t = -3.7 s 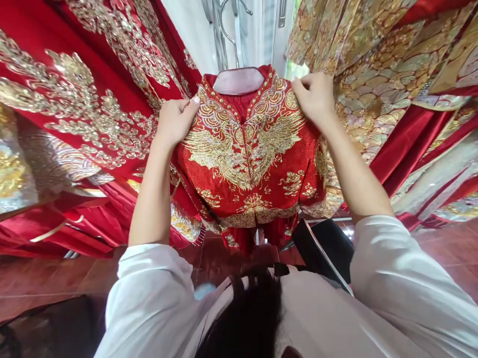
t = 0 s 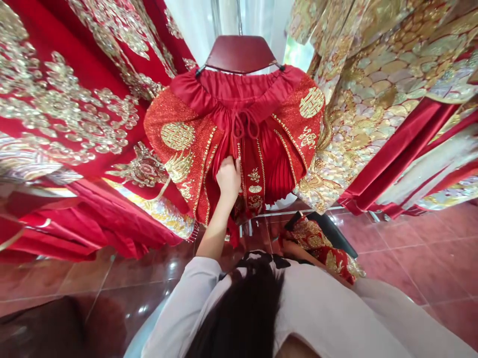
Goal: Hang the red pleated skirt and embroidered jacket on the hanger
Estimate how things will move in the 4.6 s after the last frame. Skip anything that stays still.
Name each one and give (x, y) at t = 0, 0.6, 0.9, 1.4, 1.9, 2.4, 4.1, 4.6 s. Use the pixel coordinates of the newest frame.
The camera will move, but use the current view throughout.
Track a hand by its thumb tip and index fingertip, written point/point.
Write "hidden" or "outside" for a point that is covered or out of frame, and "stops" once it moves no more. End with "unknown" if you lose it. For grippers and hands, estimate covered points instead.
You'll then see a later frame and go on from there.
red pleated skirt: (239, 139) (244, 152) (248, 158) (249, 155) (248, 154) (248, 152) (250, 157) (251, 164)
left hand: (238, 161)/(235, 160) (247, 213)/(242, 213) (249, 142)/(254, 124) (236, 162)/(240, 157) (241, 169)/(249, 172) (242, 171)/(245, 176) (133, 95)/(124, 96) (150, 122)/(140, 121)
right hand: (273, 230)/(274, 227) (258, 126)/(244, 111) (260, 137)/(252, 131) (270, 219)/(275, 217) (256, 177)/(250, 174) (254, 174)/(255, 181) (322, 95)/(329, 90) (327, 90)/(333, 86)

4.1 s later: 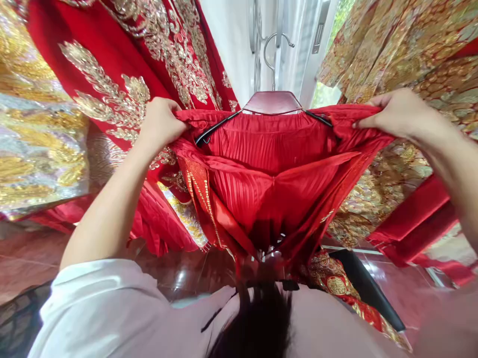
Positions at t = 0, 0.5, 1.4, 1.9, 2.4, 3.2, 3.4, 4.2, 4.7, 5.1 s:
red pleated skirt: (269, 179) (270, 185) (266, 221) (267, 222) (266, 217) (257, 187) (267, 194) (282, 191) (284, 175) (284, 185)
left hand: (191, 127)/(186, 128) (197, 145)/(190, 143) (214, 195)/(213, 197) (211, 198)/(208, 199) (207, 173)/(202, 179) unknown
right hand: (343, 131)/(350, 127) (350, 126)/(356, 122) (324, 180)/(321, 174) (383, 131)/(355, 156) (363, 132)/(365, 143) (345, 138)/(340, 152) (343, 135)/(346, 150) (347, 158)/(345, 147) (365, 95)/(363, 88) (376, 120)/(381, 118)

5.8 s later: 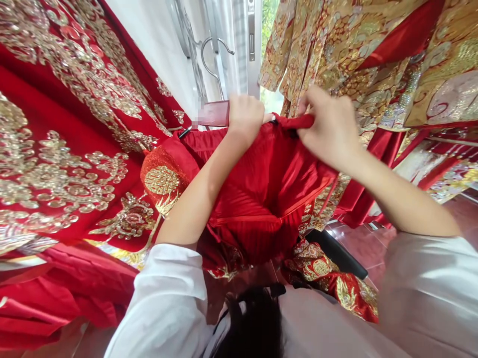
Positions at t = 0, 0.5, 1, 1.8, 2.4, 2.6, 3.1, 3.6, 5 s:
red pleated skirt: (254, 194) (243, 193) (242, 195) (242, 194) (245, 189) (247, 188) (245, 188) (247, 185) (244, 198)
left hand: (277, 110)/(261, 114) (204, 109)/(208, 100) (183, 146)/(178, 158) (197, 124)/(175, 142) (187, 121)/(170, 144) (190, 121)/(175, 144) (187, 114)/(180, 136) (194, 136)/(185, 148) (191, 141)/(185, 130)
right hand: (302, 127)/(290, 118) (288, 143)/(288, 124) (265, 123)/(260, 118) (257, 117)/(253, 119) (265, 106)/(286, 115) (268, 106)/(289, 116) (268, 104)/(281, 119) (283, 116)/(271, 125) (273, 127)/(264, 120)

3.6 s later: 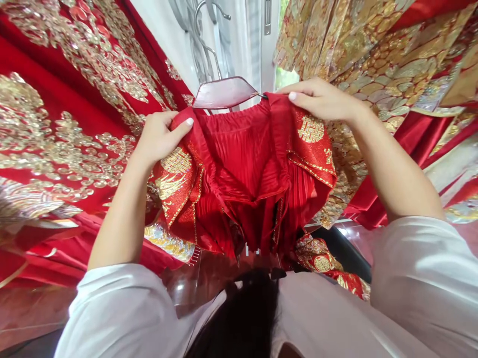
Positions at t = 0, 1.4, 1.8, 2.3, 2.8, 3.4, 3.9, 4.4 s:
red pleated skirt: (245, 174) (242, 187) (240, 184) (240, 184) (239, 180) (242, 181) (249, 177) (242, 176)
left hand: (191, 120)/(186, 133) (188, 125)/(185, 115) (178, 102)/(193, 128) (177, 119)/(182, 140) (183, 124)/(177, 137) (267, 94)/(257, 77) (279, 92)/(257, 90) unknown
right hand: (285, 99)/(274, 110) (276, 112)/(268, 104) (273, 98)/(270, 102) (280, 115)/(272, 101) (281, 116)/(279, 100) (278, 135)/(283, 129) (318, 115)/(323, 107) (293, 128)/(296, 120)

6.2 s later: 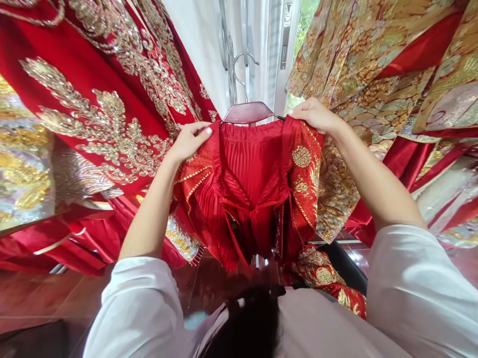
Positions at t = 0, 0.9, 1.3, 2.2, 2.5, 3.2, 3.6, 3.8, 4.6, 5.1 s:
red pleated skirt: (250, 189) (251, 182) (247, 187) (240, 184) (244, 186) (249, 190) (248, 186) (249, 182) (253, 183) (253, 175)
left hand: (214, 127)/(214, 137) (234, 207)/(234, 210) (234, 193)/(225, 194) (176, 121)/(185, 132) unknown
right hand: (285, 114)/(295, 123) (279, 193)/(285, 208) (262, 159)/(262, 154) (243, 119)/(258, 116) (242, 119)/(257, 117) (244, 120)/(259, 117) (265, 119)/(264, 112) (284, 135)/(280, 126) (285, 115)/(291, 130) (277, 192)/(283, 197)

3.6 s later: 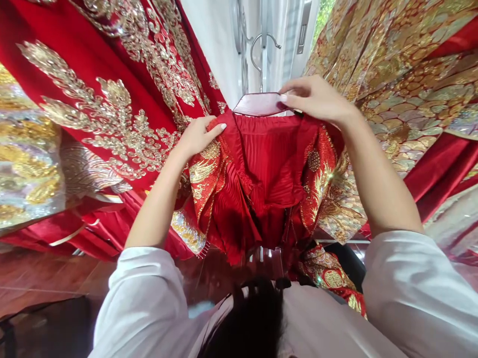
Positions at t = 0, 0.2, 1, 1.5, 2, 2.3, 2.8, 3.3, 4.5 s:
red pleated skirt: (258, 184) (259, 180) (264, 181) (263, 172) (263, 171) (264, 174) (264, 175) (264, 172) (264, 170)
left hand: (224, 126)/(217, 135) (226, 127)/(219, 133) (226, 124)/(215, 130) (239, 195)/(237, 198) (246, 206)/(244, 210) (261, 218)/(257, 214) (262, 221)/(263, 216) (264, 232)/(265, 227) (260, 220)/(261, 223)
right hand: (281, 110)/(281, 103) (302, 129)/(297, 119) (305, 106)/(311, 123) (288, 191)/(295, 196) (257, 184)/(270, 193) (274, 199)/(286, 210) (287, 212)/(287, 210) (265, 231)/(264, 231) (261, 215)/(260, 221)

